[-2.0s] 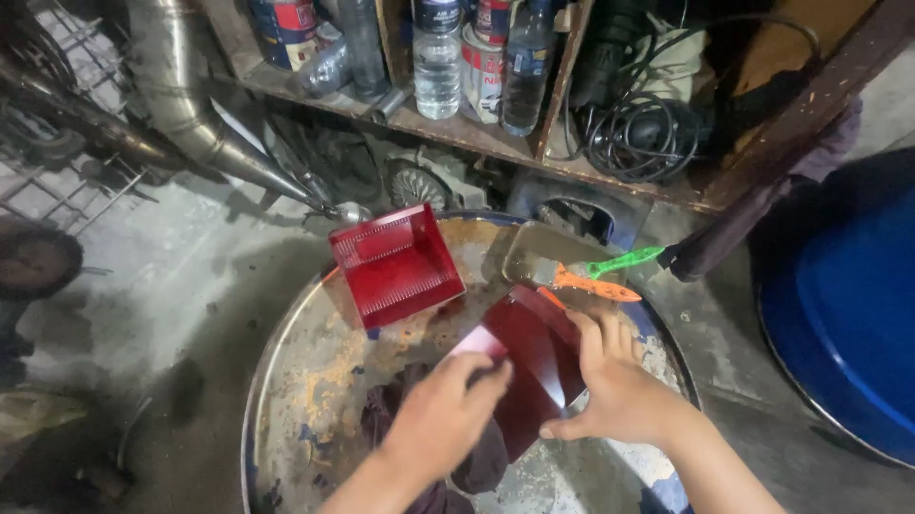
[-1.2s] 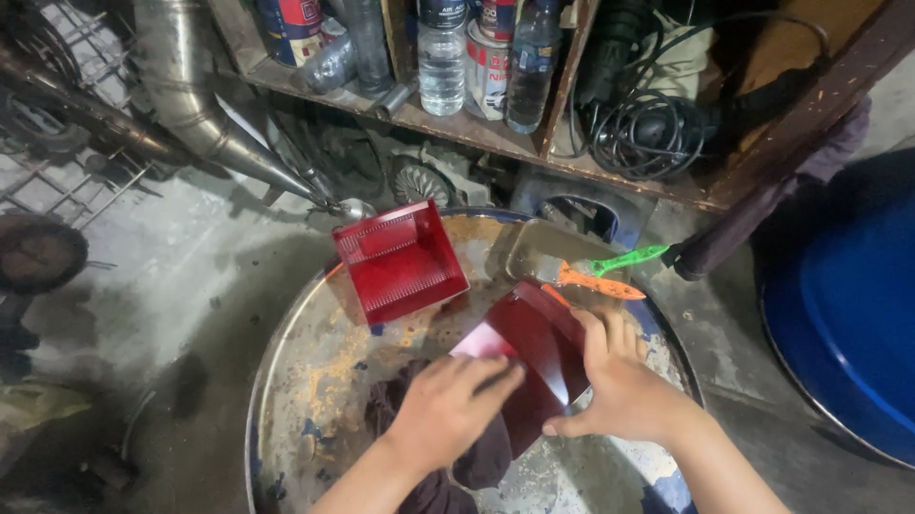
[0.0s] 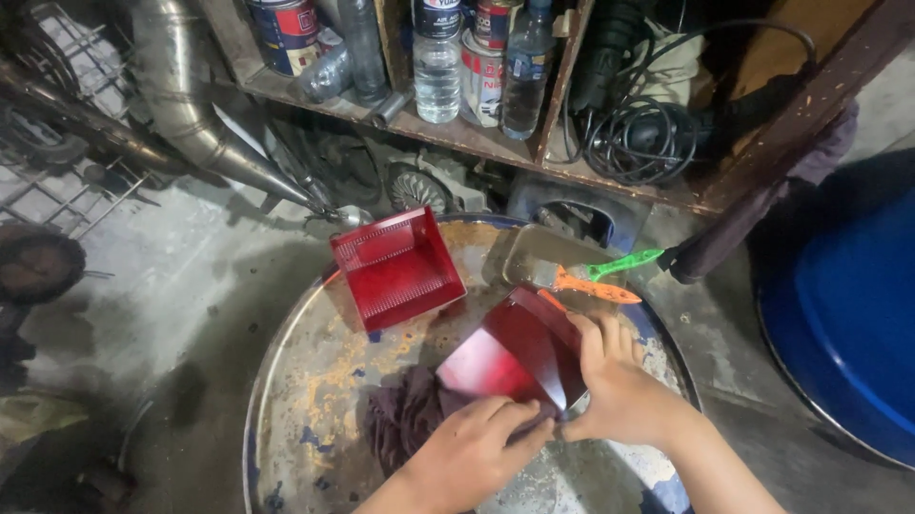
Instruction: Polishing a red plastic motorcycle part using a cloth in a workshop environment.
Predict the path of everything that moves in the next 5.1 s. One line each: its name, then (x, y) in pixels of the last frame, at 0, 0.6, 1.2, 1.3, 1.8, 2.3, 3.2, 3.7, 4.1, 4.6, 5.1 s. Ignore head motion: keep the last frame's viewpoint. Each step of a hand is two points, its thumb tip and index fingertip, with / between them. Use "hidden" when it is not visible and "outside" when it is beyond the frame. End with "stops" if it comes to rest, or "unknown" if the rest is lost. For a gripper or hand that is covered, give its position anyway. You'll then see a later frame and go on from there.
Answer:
dark purple cloth: (410, 427) (410, 423) (462, 464) (463, 466) (407, 430) (407, 429) (459, 460) stops
left hand: (522, 432)/(547, 420) (522, 427)/(537, 405) (505, 370)/(507, 370) (505, 376)/(502, 368) (515, 398)/(523, 383) (495, 401)/(513, 385) (489, 368)/(491, 349) (484, 381)/(495, 366) (500, 388)/(503, 362) (502, 396)/(506, 371) (468, 388)/(494, 367)
right hand: (559, 434)/(565, 320) (543, 444)/(572, 319) stops

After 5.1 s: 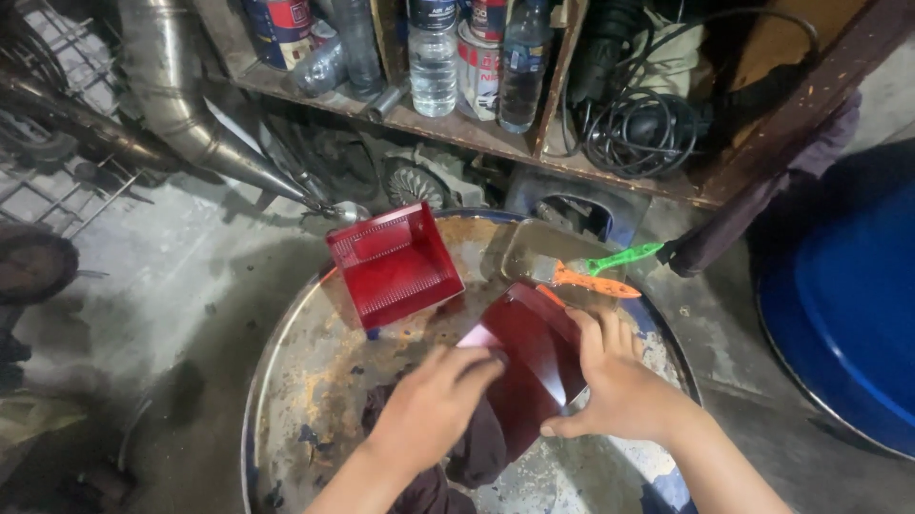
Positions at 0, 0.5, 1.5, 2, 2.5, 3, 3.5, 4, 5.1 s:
dark purple cloth: (460, 458) (462, 461) (459, 463) (459, 466) (459, 460) (463, 466) (461, 465) (458, 459) (399, 424)
left hand: (468, 386)/(494, 364) (506, 363)/(500, 350) (485, 388)/(496, 356) (492, 397)/(499, 388) (491, 384)/(479, 365) (492, 404)/(507, 381) (490, 401)/(503, 378) (490, 394)/(493, 378) (505, 467)/(510, 456)

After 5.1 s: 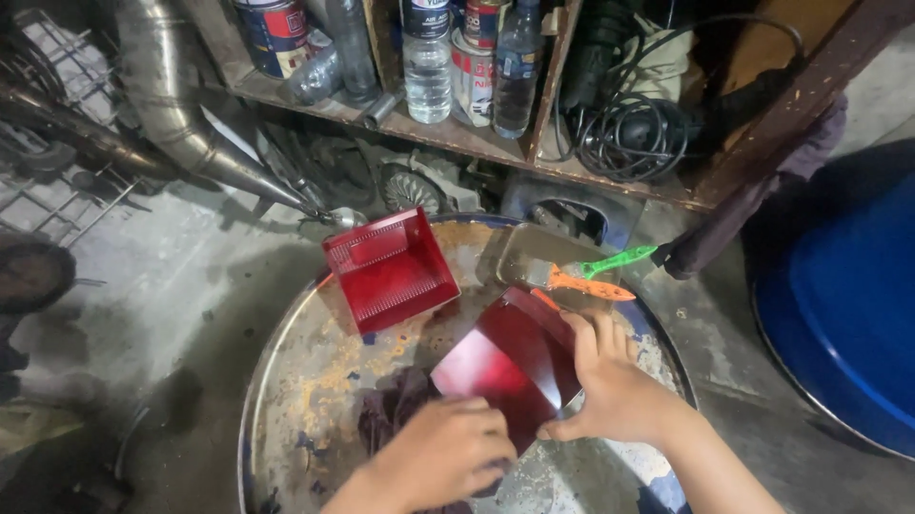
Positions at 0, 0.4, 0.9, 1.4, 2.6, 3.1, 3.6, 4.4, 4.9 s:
dark red glossy plastic cover: (512, 367) (515, 368) (521, 371) (524, 378) (519, 366) (521, 362) (527, 357) (533, 381) (528, 374)
dark purple cloth: (397, 428) (449, 464) (444, 449) (444, 457) (414, 431) (411, 425) (424, 422) (466, 459) (463, 476)
left hand: (503, 470)/(508, 459) (481, 387)/(484, 377) (455, 357)/(456, 339) (464, 370)/(453, 349) (547, 423)/(565, 416) (538, 411)/(557, 398) (569, 402)/(571, 402) (526, 330)/(511, 323) (513, 405)/(550, 380)
right hand: (538, 441)/(564, 315) (530, 437)/(563, 316) (542, 418)/(565, 312) (545, 432)/(562, 320) (555, 448)/(539, 326) (542, 445)/(536, 320) (552, 434)/(563, 334) (535, 441)/(561, 336) (537, 440)/(561, 338)

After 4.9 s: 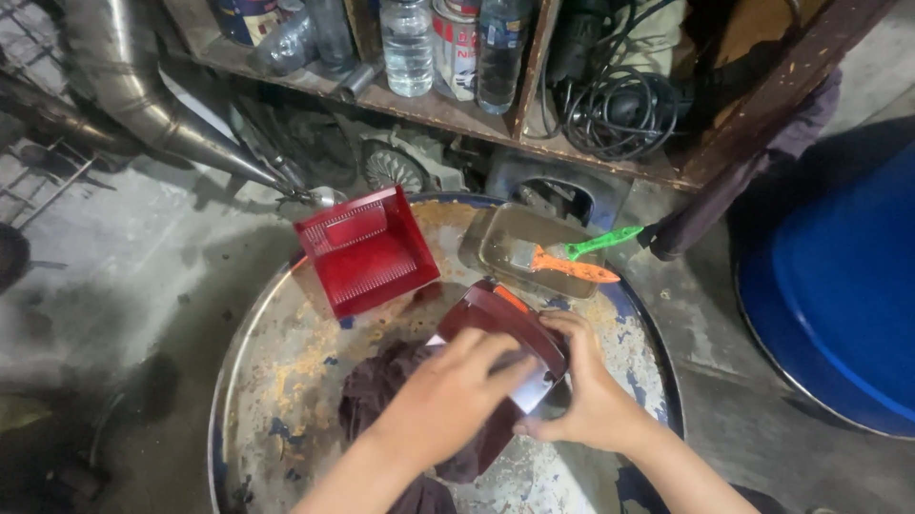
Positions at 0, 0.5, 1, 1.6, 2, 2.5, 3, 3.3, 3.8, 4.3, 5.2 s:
dark red glossy plastic cover: (509, 360) (504, 367) (499, 371) (499, 372) (497, 371) (497, 371) (497, 373) (497, 373) (494, 358) (493, 352) (499, 368)
dark purple cloth: (440, 465) (424, 472) (421, 467) (425, 477) (423, 467) (424, 469) (426, 474) (426, 473) (432, 484) (386, 419) (433, 469)
left hand: (493, 392)/(531, 366) (470, 393)/(481, 384) (459, 374)/(469, 352) (469, 388)/(479, 365) (457, 375)/(464, 359) (460, 367)/(465, 361) (462, 375)/(468, 360) (462, 373)/(468, 358) (498, 397)/(505, 385) (521, 407)/(527, 396) (482, 376)/(484, 353)
right hand: (518, 427)/(542, 323) (515, 426)/(537, 323) (508, 427)/(517, 300) stops

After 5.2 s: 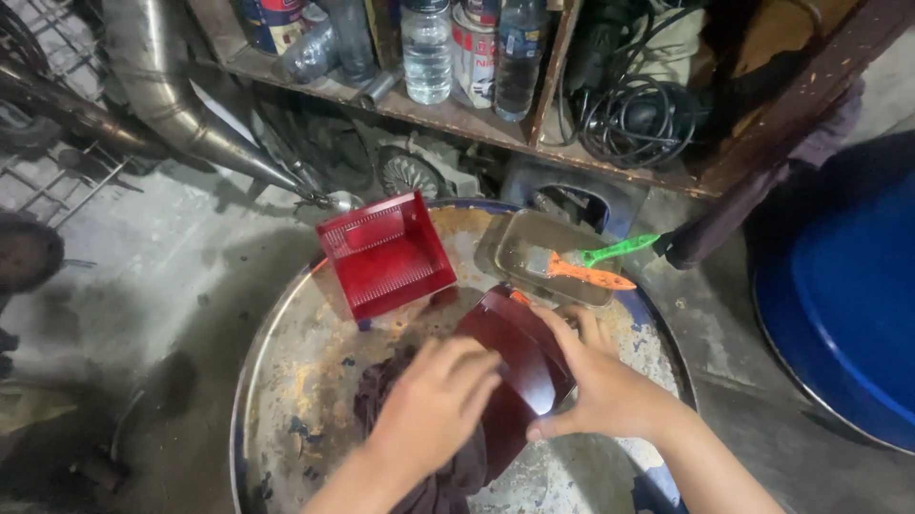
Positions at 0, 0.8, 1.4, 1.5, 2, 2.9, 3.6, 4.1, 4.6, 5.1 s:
left hand: (498, 379)/(500, 356) (489, 395)/(516, 386) (490, 378)/(490, 359) (486, 372)/(481, 349) (479, 354)/(469, 343) (511, 391)/(511, 378) (480, 364)/(472, 346) (481, 356)/(474, 343) (499, 381)/(503, 361) (502, 378)/(499, 395)

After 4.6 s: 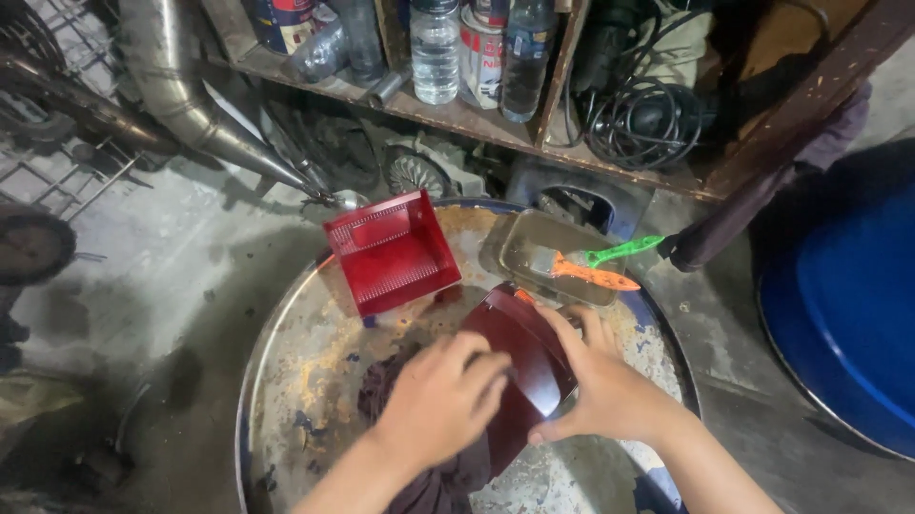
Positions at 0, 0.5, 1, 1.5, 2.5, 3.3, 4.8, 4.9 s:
dark red glossy plastic cover: (520, 368) (519, 368) (520, 366) (523, 366) (521, 370) (517, 357) (509, 354) (521, 365)
dark purple cloth: (450, 470) (456, 474) (455, 472) (456, 475) (452, 467) (452, 475) (403, 413) (456, 464)
left hand: (503, 379)/(507, 359) (506, 376)/(502, 393) (507, 384)/(505, 366) (514, 381)/(510, 363) (503, 357)/(506, 351) (526, 394)/(537, 394) (527, 421)/(534, 409) (498, 383)/(512, 369)

